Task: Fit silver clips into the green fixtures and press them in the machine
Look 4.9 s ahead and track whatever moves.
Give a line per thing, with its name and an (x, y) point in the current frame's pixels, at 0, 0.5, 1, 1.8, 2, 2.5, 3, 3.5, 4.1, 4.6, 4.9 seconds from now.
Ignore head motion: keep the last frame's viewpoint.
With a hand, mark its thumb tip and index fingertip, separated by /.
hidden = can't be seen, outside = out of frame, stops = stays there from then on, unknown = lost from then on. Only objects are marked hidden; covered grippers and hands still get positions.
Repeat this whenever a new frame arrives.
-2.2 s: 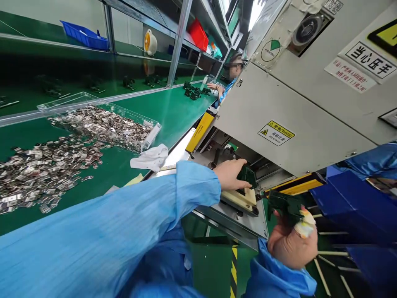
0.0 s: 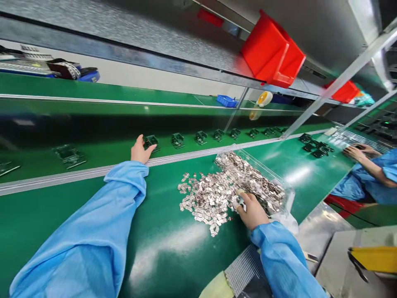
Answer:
green plastic fixture: (151, 142) (161, 143) stops
green plastic fixture: (69, 156) hidden hidden (240, 249) (239, 252) (249, 272) (248, 280) (249, 286) outside outside outside
small silver clips: hidden (236, 201) (247, 219) (259, 285) (252, 279) hidden hidden hidden hidden hidden hidden
right hand: (240, 206)/(235, 196) (239, 202)/(235, 199) (248, 217)/(246, 212) outside/(261, 290) (258, 291)/(255, 287) (258, 290)/(256, 287) (252, 288)/(255, 280) (256, 291)/(263, 291) outside outside outside

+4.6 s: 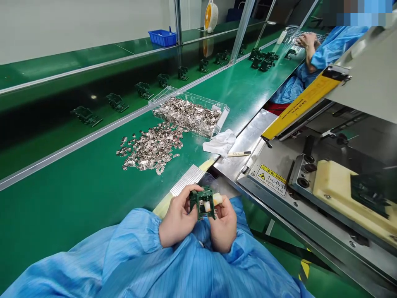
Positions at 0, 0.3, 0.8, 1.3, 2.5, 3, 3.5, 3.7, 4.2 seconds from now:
green plastic fixture: (203, 203) (200, 202) (199, 201) (187, 169) (181, 164) (179, 167) (189, 177) (189, 178) (192, 182)
left hand: (203, 208)/(203, 193) (204, 206)/(200, 192) (205, 206)/(200, 192) (188, 171)/(182, 162) (186, 169)/(179, 162) (182, 171)/(179, 164) (188, 180)/(185, 169) (189, 182)/(186, 170) (188, 187)/(189, 175)
right hand: (204, 204)/(211, 206) (203, 203)/(210, 204) (202, 203)/(208, 203) (195, 188)/(196, 192) (204, 196)/(197, 200) (203, 187)/(201, 191) (195, 183)/(193, 181) (191, 182)/(191, 180) (189, 183)/(197, 176)

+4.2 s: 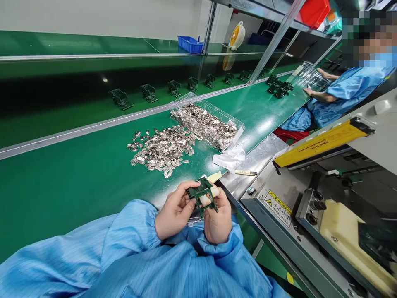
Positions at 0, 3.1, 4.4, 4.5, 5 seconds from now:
green plastic fixture: (378, 245) (83, 106) (104, 102) stops
green plastic fixture: hidden hidden (102, 145) (131, 163) (174, 179)
left hand: (198, 200)/(200, 187) (89, 105)/(66, 98) (115, 152)/(98, 144) (143, 169)/(128, 158) (180, 190)/(167, 172)
right hand: (202, 196)/(207, 190) (211, 172)/(210, 166) (183, 188)/(176, 179) (186, 186)/(179, 181) (201, 189)/(198, 187)

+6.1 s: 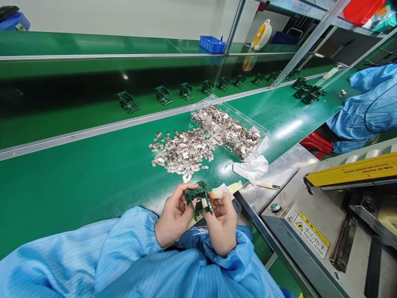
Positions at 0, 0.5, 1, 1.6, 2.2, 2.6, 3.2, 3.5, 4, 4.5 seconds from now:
green plastic fixture: (199, 199) (204, 213) (219, 189) (220, 188) (220, 191) (223, 198) (228, 206) (228, 210) (288, 265) outside
left hand: (198, 200)/(197, 189) (205, 214)/(203, 202) (220, 195)/(213, 181) (219, 195)/(217, 180) (219, 196)/(216, 181) (223, 202)/(218, 186) (220, 209)/(224, 195) (221, 211)/(225, 199) (274, 265)/(284, 236) outside
right hand: (202, 203)/(207, 197) (206, 213)/(214, 212) (222, 213)/(218, 217) (223, 204)/(217, 213) (217, 212)/(215, 221) (238, 219)/(233, 217) (230, 211)/(229, 212) (227, 210)/(232, 207) outside/(309, 250) unknown

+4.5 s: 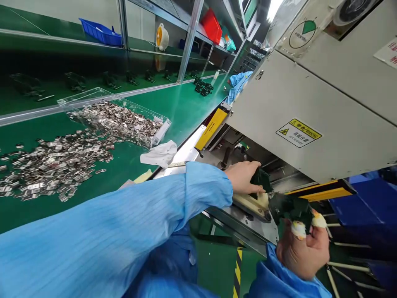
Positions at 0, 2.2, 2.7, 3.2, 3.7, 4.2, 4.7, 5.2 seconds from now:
green plastic fixture: (261, 178) outside outside stops
small silver clips: hidden hidden hidden hidden hidden (76, 150) (74, 151) (49, 190)
left hand: (267, 194)/(261, 164) outside unknown
right hand: (294, 217)/(314, 209) (102, 146)/(106, 146) unknown

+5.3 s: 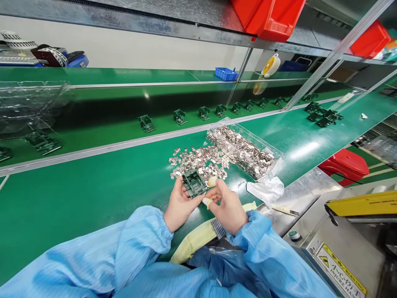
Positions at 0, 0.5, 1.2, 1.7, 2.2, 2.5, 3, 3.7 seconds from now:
green plastic fixture: (194, 183) (199, 189) (214, 207) (212, 210) (215, 224) (236, 240) (250, 217) (252, 213)
small silver clips: (205, 196) (211, 203) hidden hidden hidden hidden hidden hidden
left hand: (206, 196)/(191, 180) (210, 202)/(194, 187) (211, 218)/(211, 198) (208, 214)/(208, 200) (214, 224)/(212, 212) (227, 236)/(226, 220) (242, 217)/(241, 202) (241, 212)/(236, 198)
right hand: (207, 201)/(210, 193) (212, 207)/(211, 208) (217, 217)/(215, 215) (214, 219)/(216, 212) (214, 226)/(223, 227) (239, 242)/(241, 238) (238, 221)/(235, 231) (231, 241)/(230, 242)

